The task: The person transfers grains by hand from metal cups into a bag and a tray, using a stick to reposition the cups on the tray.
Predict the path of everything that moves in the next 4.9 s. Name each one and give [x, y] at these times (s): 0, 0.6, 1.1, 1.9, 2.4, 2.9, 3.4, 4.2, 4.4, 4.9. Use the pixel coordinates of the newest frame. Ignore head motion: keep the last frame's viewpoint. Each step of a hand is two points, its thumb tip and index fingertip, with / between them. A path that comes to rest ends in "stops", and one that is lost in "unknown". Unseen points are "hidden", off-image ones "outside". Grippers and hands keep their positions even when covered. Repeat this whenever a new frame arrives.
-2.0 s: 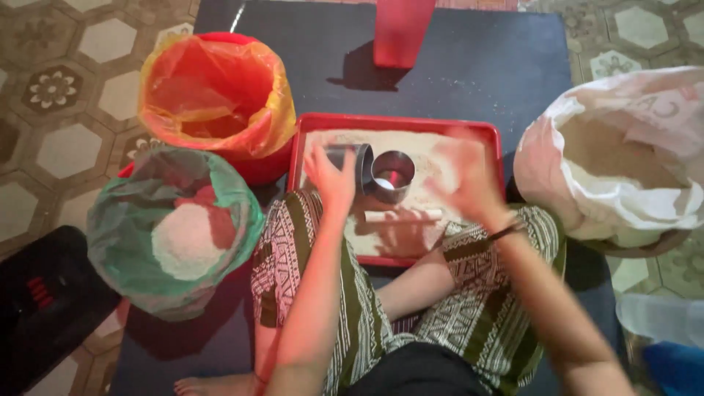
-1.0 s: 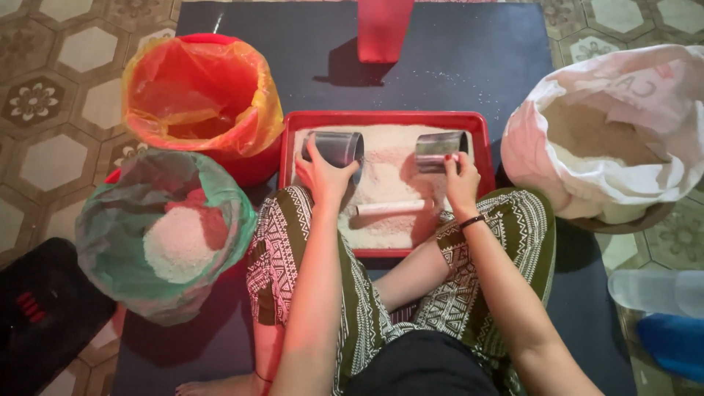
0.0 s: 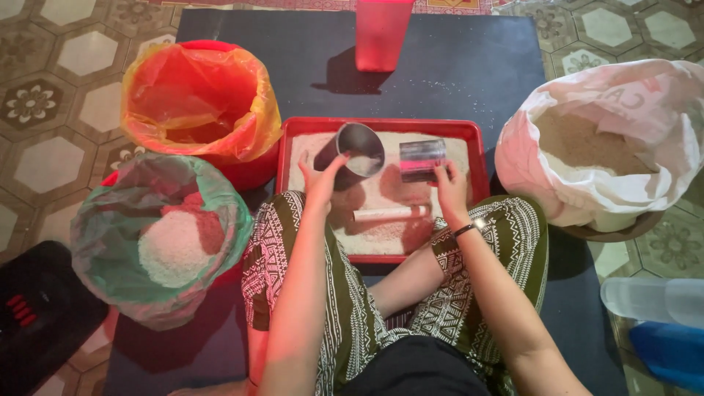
large steel cup: [351, 154] [357, 143] [371, 139] [349, 130] [325, 163] stops
steel measuring cup with handle: [422, 160] [394, 175] [399, 172] [393, 174] [393, 174] [393, 174] [393, 174] [394, 171] [386, 169] [268, 135]
white stick: [392, 213] [392, 213] [392, 213] [392, 213] [380, 210] [412, 153] [394, 174] [392, 216] [389, 217] [383, 216]
left hand: [349, 151]/[305, 146] [377, 167]/[329, 132] [393, 172]/[356, 134] [378, 158]/[340, 128] [349, 168]/[312, 149] [348, 155]/[323, 143] [361, 154]/[354, 149] [394, 192]/[397, 188] [389, 184]/[389, 180] [272, 163]/[270, 162]
right hand: [435, 164]/[432, 160] [396, 193]/[392, 185] [393, 193]/[395, 188] [394, 227]/[396, 208] [397, 216]/[394, 200] [420, 174]/[427, 159] [407, 190]/[407, 174] [397, 222]/[401, 211] stops

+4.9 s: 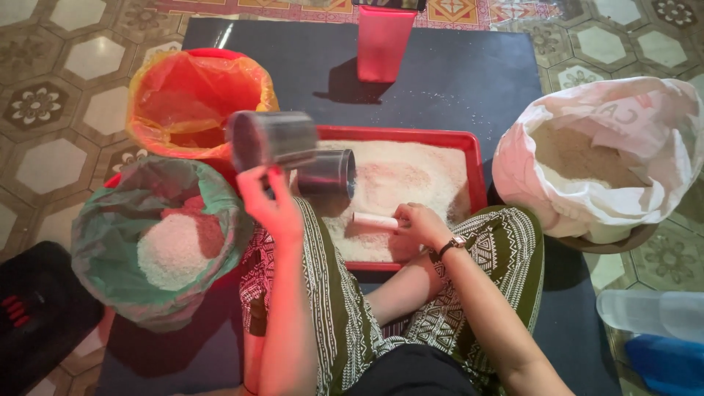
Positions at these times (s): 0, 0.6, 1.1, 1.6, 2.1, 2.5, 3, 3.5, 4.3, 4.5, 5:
steel measuring cup with handle: [273, 141] [167, 185] [204, 163] [391, 177] [399, 179] [401, 183] [418, 175] [431, 172] [425, 176] [425, 176] [434, 169]
left hand: [276, 168]/[274, 167] [166, 214]/[167, 213] [201, 193]/[192, 189] [396, 175]/[395, 173] [393, 186]/[394, 173] [348, 168]/[327, 153] [344, 177]/[316, 158] [345, 177]/[312, 156] [349, 175]/[312, 154] [348, 176]/[311, 154] [355, 178]/[312, 151]
right hand: [396, 233]/[398, 219] [396, 231]/[398, 218] [391, 229]/[397, 217] [433, 178]/[441, 170] [400, 203]/[409, 186] [402, 201]/[408, 199] [418, 183]/[423, 188] [429, 180]/[432, 182] [421, 187]/[426, 193] [421, 188]/[425, 194] [430, 180]/[433, 183]

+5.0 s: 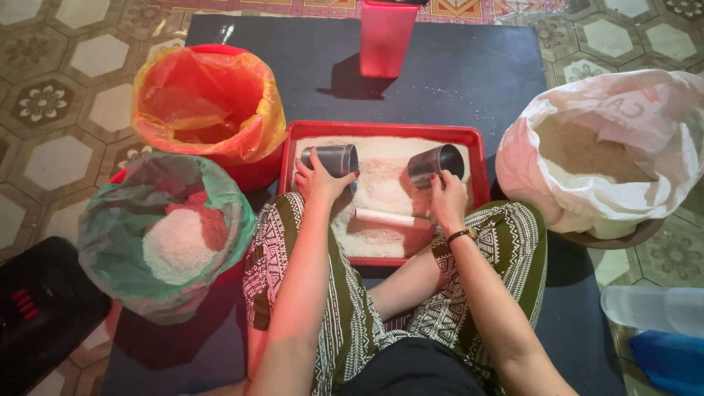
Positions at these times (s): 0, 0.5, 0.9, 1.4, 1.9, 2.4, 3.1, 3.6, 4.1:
large steel cup: [330, 165] [344, 159] [349, 159] [348, 140] [376, 136] [366, 129] [333, 170] [329, 168] [324, 173]
steel measuring cup with handle: [436, 166] [432, 168] [420, 162] [392, 175] stops
white stick: [393, 218] [393, 218] [393, 218] [393, 218] [393, 218] [393, 218] [399, 188] [412, 152] [387, 203]
left hand: [356, 174]/[313, 148] [369, 176]/[332, 141] [370, 172]/[328, 140] [370, 167]/[331, 124] [387, 171]/[374, 130] [383, 165]/[362, 127] [358, 187]/[330, 155] [358, 170]/[341, 150] [371, 166]/[367, 152]
right hand: [432, 177]/[434, 180] [430, 174]/[428, 178] [431, 168]/[427, 170] [395, 199]/[392, 188] [396, 197]/[407, 191] [397, 225]/[400, 211] [410, 200]/[412, 183] [425, 176]/[426, 159] [402, 214]/[398, 200]

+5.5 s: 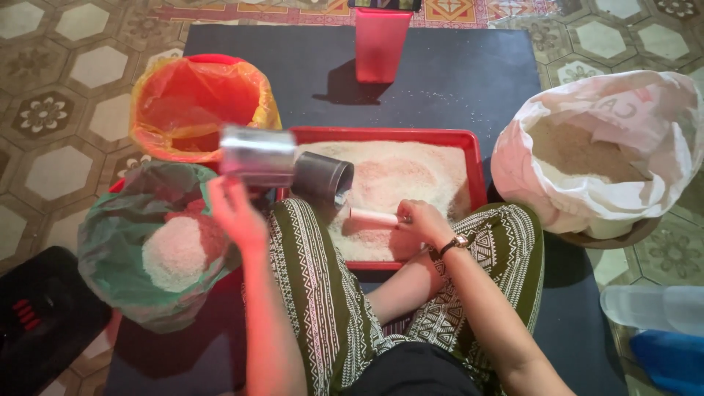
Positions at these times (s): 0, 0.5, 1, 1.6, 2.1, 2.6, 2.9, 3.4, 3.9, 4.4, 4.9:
large steel cup: [322, 178] [322, 178] [322, 178] [322, 178] [323, 170] [324, 169] [321, 169] [342, 162] [347, 165] [338, 155] [364, 143]
steel measuring cup with handle: [259, 156] [158, 196] [235, 157] [389, 189] [385, 190] [385, 187] [410, 173] [425, 175] [404, 174] [387, 184] [389, 183]
left hand: [236, 177]/[243, 179] [155, 227]/[163, 229] [209, 184]/[221, 187] [391, 208]/[390, 203] [339, 183]/[315, 159] [348, 181]/[315, 151] [343, 179]/[309, 150] [365, 179]/[332, 149] [363, 176]/[326, 150] [331, 151]/[299, 151] [386, 178]/[352, 137]
right hand: [399, 228]/[403, 216] [397, 227]/[400, 216] [393, 229]/[392, 220] [405, 190]/[411, 172] [388, 214]/[387, 207] [387, 205]/[383, 203] [408, 183]/[407, 181] [425, 175]/[424, 176] [421, 170]/[417, 172] [388, 204]/[384, 198] [386, 207]/[382, 199]

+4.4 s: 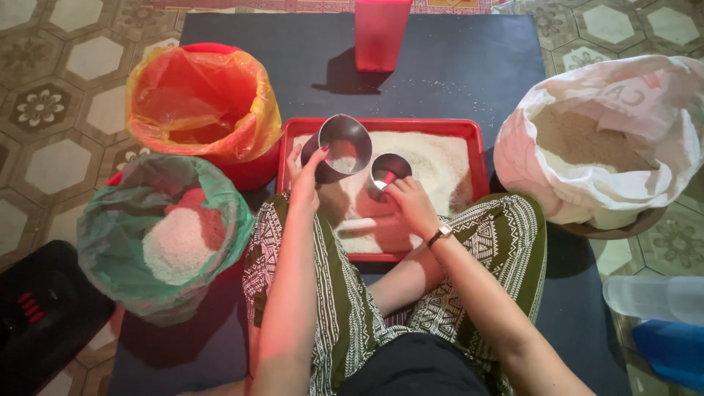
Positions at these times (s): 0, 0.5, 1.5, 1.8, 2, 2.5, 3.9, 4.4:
large steel cup: [338, 148] [364, 136] [335, 132] [323, 152] [323, 156] [323, 163] [318, 172] [318, 172]
white stick: [372, 223] [372, 223] [372, 223] [372, 223] [372, 223] [391, 200] [394, 204] [401, 191]
left hand: [331, 144]/[299, 144] [386, 172]/[351, 130] [362, 159]/[328, 130] [350, 166]/[309, 137] [349, 167]/[306, 139] [347, 162]/[305, 146] [391, 195]/[389, 186] [385, 198]/[386, 198]
right hand: [389, 197]/[385, 192] [387, 200]/[383, 193] [380, 225]/[386, 218] [387, 223]/[391, 213] [392, 220]/[392, 210] [418, 202]/[413, 189] [422, 197]/[418, 187] [409, 201]/[411, 195]

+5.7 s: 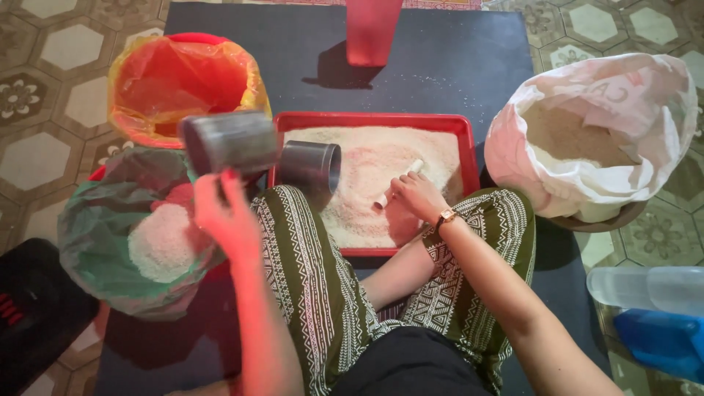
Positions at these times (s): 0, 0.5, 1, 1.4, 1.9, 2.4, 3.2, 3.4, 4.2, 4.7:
large steel cup: [309, 167] [309, 167] [309, 167] [309, 167] [309, 167] [311, 159] [340, 147] [341, 147] [335, 133] [367, 137]
steel measuring cup with handle: [229, 144] [134, 192] [257, 109] [363, 155] [367, 171] [387, 164] [409, 147] [396, 155] [376, 174] [380, 177]
left hand: [230, 172]/[233, 177] [136, 226]/[146, 226] [237, 146]/[244, 150] [377, 162]/[366, 164] [354, 161]/[345, 149] [332, 169]/[290, 141] [367, 166]/[330, 131] [367, 160]/[321, 134] [351, 151]/[298, 115] [377, 176]/[364, 129]
right hand: [394, 195]/[398, 189] [395, 194]/[397, 190] [396, 198]/[395, 189] [395, 192]/[395, 187] [390, 196]/[375, 173] [391, 180]/[389, 176] [416, 149]/[415, 155] [412, 153]/[409, 155] [384, 180]/[380, 167] [400, 187]/[398, 179]

